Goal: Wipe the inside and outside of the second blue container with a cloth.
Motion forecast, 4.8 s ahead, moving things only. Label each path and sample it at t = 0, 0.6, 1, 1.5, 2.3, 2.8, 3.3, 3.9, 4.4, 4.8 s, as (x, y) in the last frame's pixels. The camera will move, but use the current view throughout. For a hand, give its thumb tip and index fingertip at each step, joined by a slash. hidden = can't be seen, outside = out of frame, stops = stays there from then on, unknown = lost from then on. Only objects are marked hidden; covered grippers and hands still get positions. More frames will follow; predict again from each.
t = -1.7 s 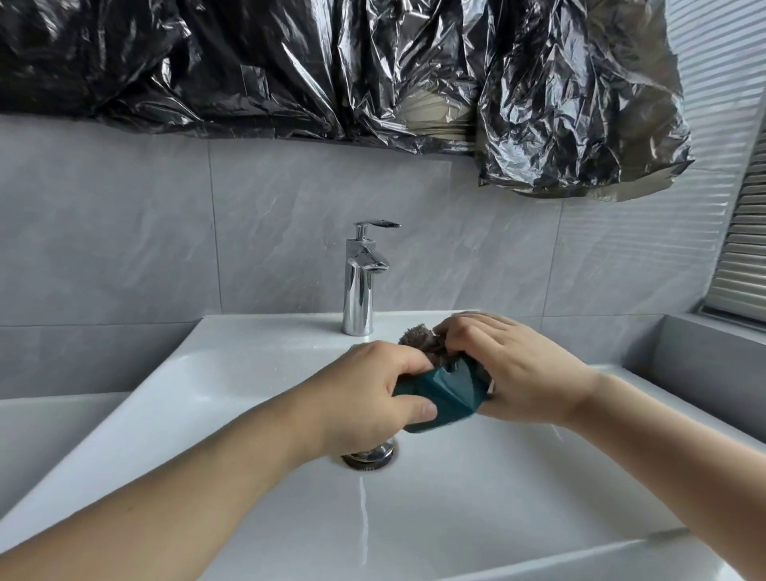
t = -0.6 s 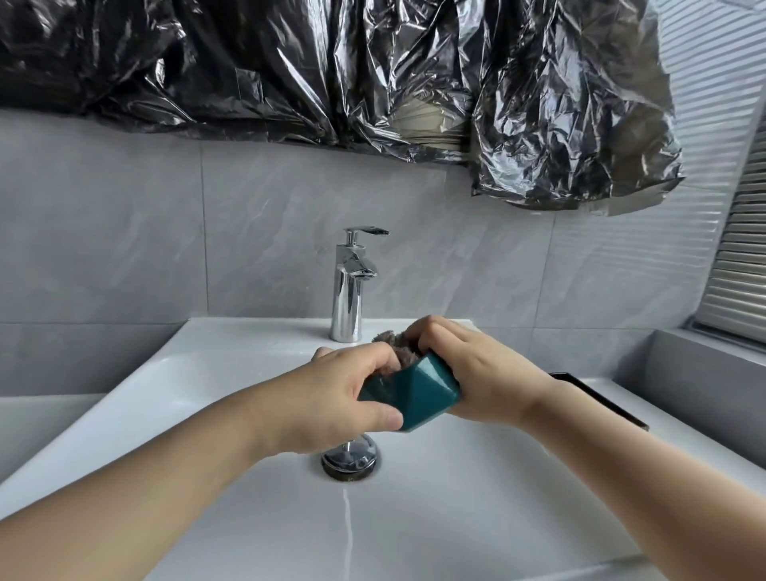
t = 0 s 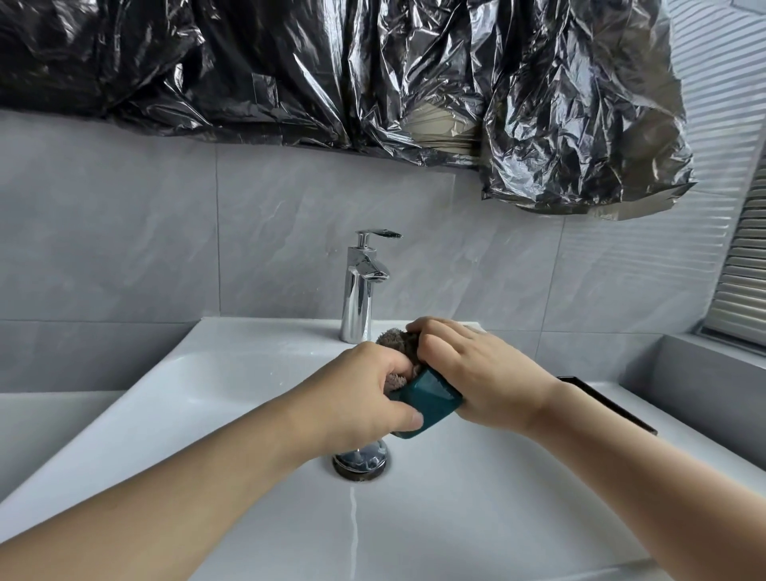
teal hexagonal ceramic container: (416, 393) (415, 399) (423, 398) (436, 401) (432, 415) (435, 401) (433, 427) (512, 492) hidden outside
gray-brown cloth: (399, 355) (398, 361) (404, 358) (424, 363) (417, 372) (416, 367) (412, 386) (484, 391) hidden hidden
left hand: (418, 420)/(404, 407) (416, 418)/(398, 410) (410, 419)/(407, 409) (417, 427)/(429, 413) (430, 436)/(432, 424) (423, 425)/(429, 411) (432, 442)/(436, 428) (494, 414)/(519, 395) unknown
right hand: (444, 377)/(424, 356) (431, 384)/(424, 369) (433, 391)/(434, 364) (451, 393)/(451, 365) (434, 411)/(440, 375) (437, 406)/(439, 360) (434, 415)/(430, 382) outside/(526, 392) unknown

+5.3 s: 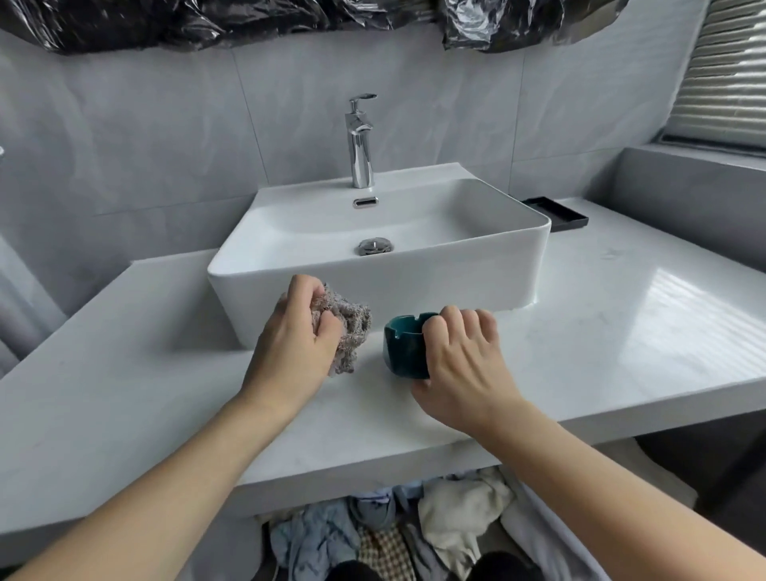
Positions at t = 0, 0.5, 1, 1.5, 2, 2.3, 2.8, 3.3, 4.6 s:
teal hexagonal ceramic container: (418, 345) (403, 350) (406, 352) (403, 352) (404, 350) (400, 347) (406, 346) (409, 345) (408, 340)
gray-brown cloth: (340, 327) (335, 360) (353, 353) (354, 371) (371, 379) (383, 368) (379, 369) (376, 366) (386, 376)
left hand: (328, 310)/(323, 299) (347, 368)/(336, 359) (348, 327)/(333, 321) (359, 365)/(346, 366) (367, 381)/(358, 384) (381, 370)/(375, 369) (383, 366)/(375, 366) (385, 363)/(375, 363) (380, 378)/(379, 376)
right hand: (430, 373)/(439, 346) (399, 381)/(416, 369) (423, 360)/(430, 353) (423, 357)/(433, 355) (422, 357)/(433, 353) (409, 364)/(427, 356) (418, 362)/(427, 365) (416, 364)/(415, 349) (418, 337)/(427, 367)

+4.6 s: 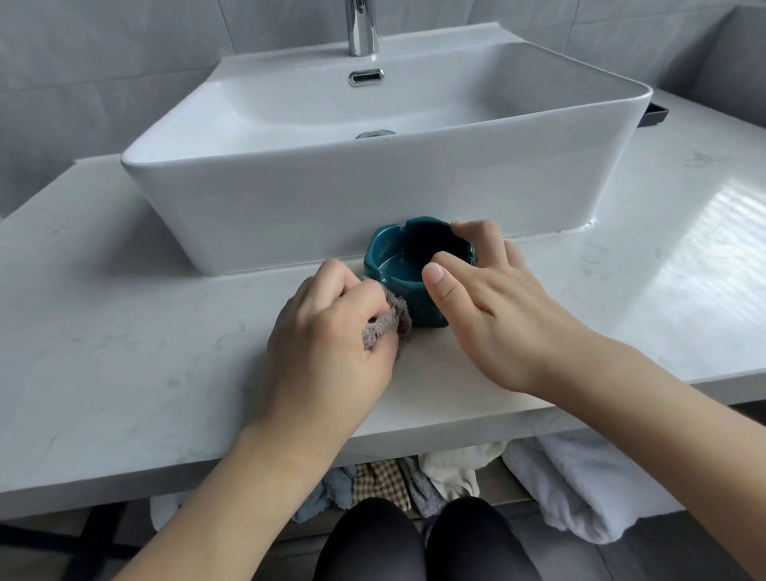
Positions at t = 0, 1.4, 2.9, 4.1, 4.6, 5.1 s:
teal hexagonal ceramic container: (419, 271) (422, 270) (441, 262) (456, 262) (456, 268) (463, 263)
gray-brown cloth: (384, 321) (388, 314) (423, 312) (420, 305) (403, 304) (420, 288)
left hand: (377, 322)/(374, 321) (387, 312)/(378, 312) (419, 304)/(410, 309) (423, 294)/(417, 285) (402, 293)/(411, 286) (425, 274)/(420, 269)
right hand: (435, 267)/(446, 311) (451, 289)/(420, 267) (486, 277)/(463, 265) (491, 278)/(491, 276) (487, 291)/(476, 281) (501, 274)/(487, 273)

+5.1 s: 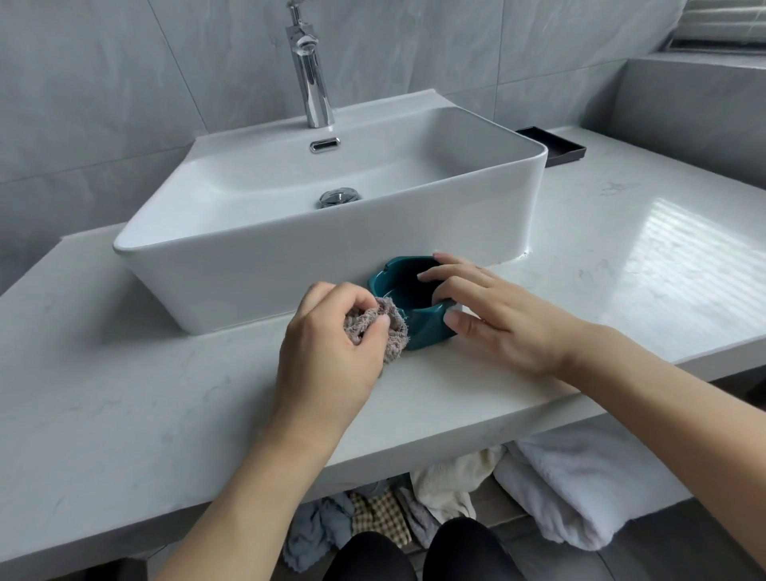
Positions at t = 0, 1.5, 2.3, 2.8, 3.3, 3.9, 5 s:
teal hexagonal ceramic container: (414, 302) (417, 307) (414, 327) (416, 321) (415, 317) (418, 321) (443, 323)
gray-brown cloth: (377, 328) (321, 328) (326, 338) (360, 263) (368, 292) (352, 330) (399, 327)
left hand: (380, 316)/(375, 313) (406, 300)/(385, 310) (403, 295)/(378, 322) (374, 214)/(366, 219) (394, 272)/(411, 265) (371, 299)/(370, 296) (464, 301)/(456, 292)
right hand: (445, 309)/(437, 307) (435, 275)/(431, 259) (437, 279)/(441, 308) (396, 366)/(440, 278) (397, 356)/(433, 288) (397, 357)/(429, 287) (408, 347)/(430, 291)

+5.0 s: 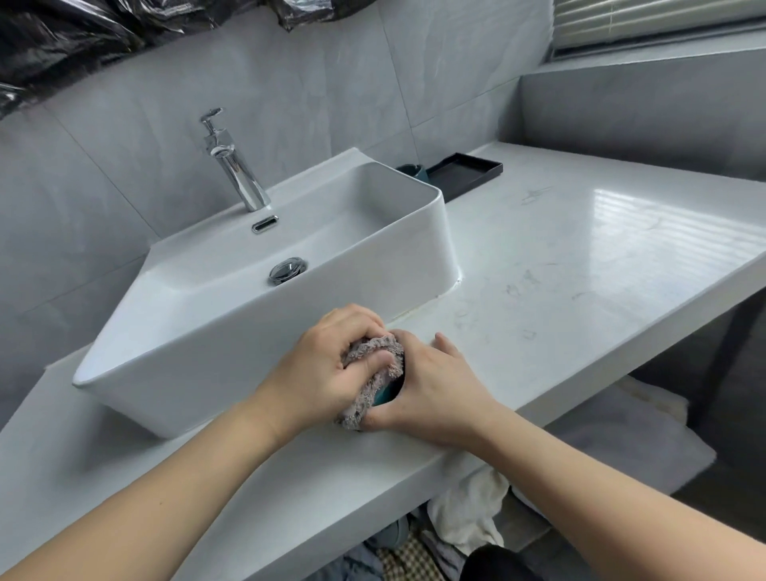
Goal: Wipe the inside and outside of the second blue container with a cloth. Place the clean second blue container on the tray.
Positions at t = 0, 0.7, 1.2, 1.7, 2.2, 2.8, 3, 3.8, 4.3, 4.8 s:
teal hexagonal ceramic container: (377, 377) (358, 377) (353, 379) (361, 368) (332, 320) (290, 128) (276, 45) (458, 28) (456, 136) (458, 163)
gray-brown cloth: (369, 375) (351, 349) (275, 419) (279, 444) (279, 444) (279, 444) (279, 444) hidden hidden hidden
left hand: (389, 353)/(384, 344) (349, 309)/(342, 323) (277, 389)/(272, 401) (341, 346)/(332, 378) (299, 317)/(310, 319) (270, 154)/(281, 102) (255, 83)/(262, 30) (436, 50)/(434, 47) (423, 152)/(434, 153) (432, 184)/(439, 179)
right hand: (344, 412)/(364, 348) (344, 416)/(368, 354) (345, 417)/(365, 343) (343, 412)/(360, 342) (321, 381)/(335, 277) (329, 123)/(318, 113) (316, 51)/(310, 44) (492, 33)/(481, 27) (496, 138)/(490, 133) (492, 164)/(483, 160)

